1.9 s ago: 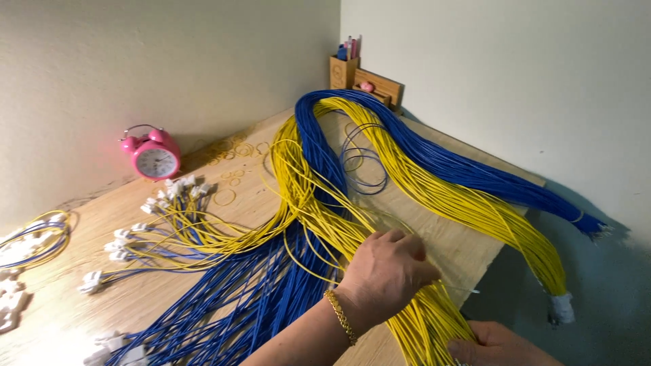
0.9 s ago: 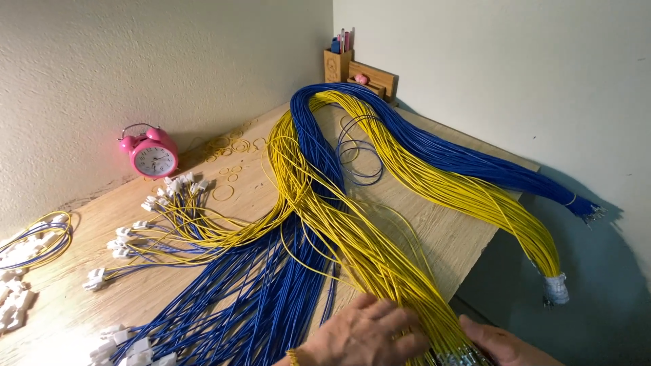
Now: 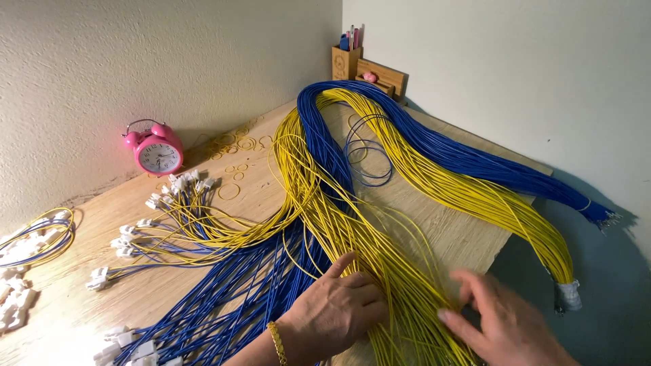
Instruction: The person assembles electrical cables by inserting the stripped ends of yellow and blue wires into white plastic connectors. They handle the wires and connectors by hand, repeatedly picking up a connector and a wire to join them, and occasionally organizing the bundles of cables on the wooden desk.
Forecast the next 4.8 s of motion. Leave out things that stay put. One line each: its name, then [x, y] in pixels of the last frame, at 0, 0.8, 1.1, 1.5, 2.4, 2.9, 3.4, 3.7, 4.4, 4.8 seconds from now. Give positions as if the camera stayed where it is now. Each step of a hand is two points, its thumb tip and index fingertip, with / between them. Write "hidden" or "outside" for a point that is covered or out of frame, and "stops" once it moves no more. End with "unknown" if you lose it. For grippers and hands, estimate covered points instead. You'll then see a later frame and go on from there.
small bunch of yellow wires with metal tips: [376, 320] [350, 275] [348, 269] [326, 250] [150, 228] [168, 273] [168, 261] [165, 251] [178, 255] [163, 259]
large bundle of loose yellow wires: [395, 266] [408, 245] [255, 186] stops
left hand: [375, 309]/[372, 319] [375, 328]/[363, 335] [385, 317]/[373, 325] [341, 235]/[333, 238] [157, 268]/[165, 252] outside/[67, 215] outside/[33, 239] [77, 264]/[88, 257] [102, 273]/[106, 275] [105, 272]/[113, 272]
right hand: [443, 317]/[448, 283] [451, 300]/[441, 302] [437, 315]/[428, 312] [338, 322]/[316, 232] [106, 231]/[111, 237] [118, 288]/[123, 289] [105, 271]/[115, 275] [106, 262]/[119, 262] [118, 256]/[129, 260] [96, 272]/[105, 266]

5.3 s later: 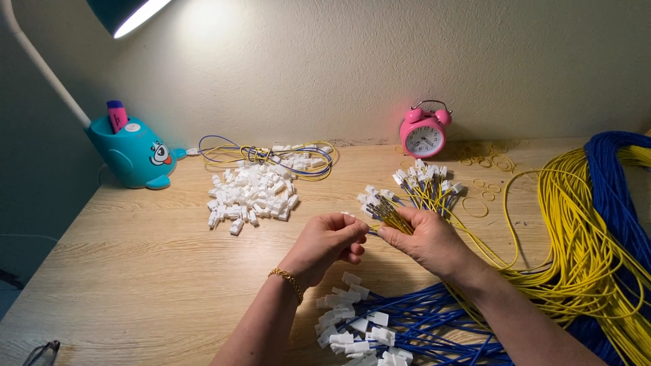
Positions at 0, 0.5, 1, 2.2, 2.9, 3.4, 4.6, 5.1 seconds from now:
small bunch of yellow wires with metal tips: [427, 249] [435, 259] [435, 264] [438, 247] [427, 244] [427, 241] [425, 247] [427, 247]
white connector on a blue wire: hidden hidden hidden [335, 230] [344, 219] [349, 222] [359, 225] [361, 226]
left hand: [369, 223]/[367, 231] [347, 269]/[350, 255] [352, 282]/[356, 273] [351, 243]/[348, 242] [334, 217]/[348, 207] [341, 218]/[353, 208] [353, 222]/[362, 213] [356, 222]/[365, 212]
right hand: [372, 227]/[377, 227] [381, 231]/[390, 243] [384, 234]/[389, 245] [392, 209]/[395, 222] [381, 220]/[382, 222] [379, 219]/[383, 224] [378, 224]/[383, 229] [379, 224]/[386, 231]

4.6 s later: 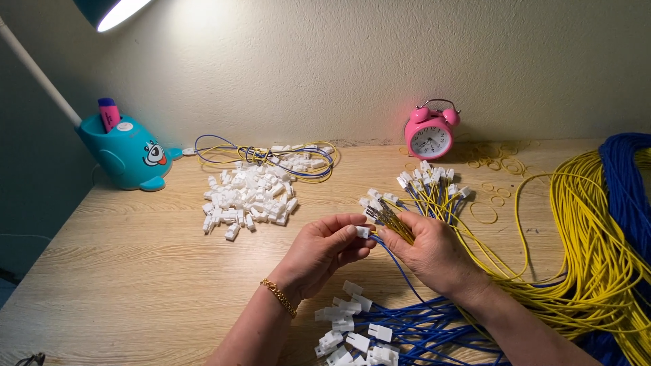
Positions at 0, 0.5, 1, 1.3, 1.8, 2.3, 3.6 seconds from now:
small bunch of yellow wires with metal tips: [432, 256] [434, 256] [440, 251] [435, 278] [466, 272] [461, 273] [461, 280]
left hand: [356, 228]/[365, 219] [359, 229]/[369, 218] [361, 228]/[370, 219] [360, 224]/[360, 212] [375, 297]/[371, 287] [386, 324]/[366, 303] [383, 321]/[370, 323]
right hand: [383, 231]/[387, 236] [384, 231]/[390, 238] [391, 221]/[393, 230] [370, 250]/[379, 267] [414, 208]/[416, 220] [410, 211]/[412, 221] [406, 216]/[411, 230]

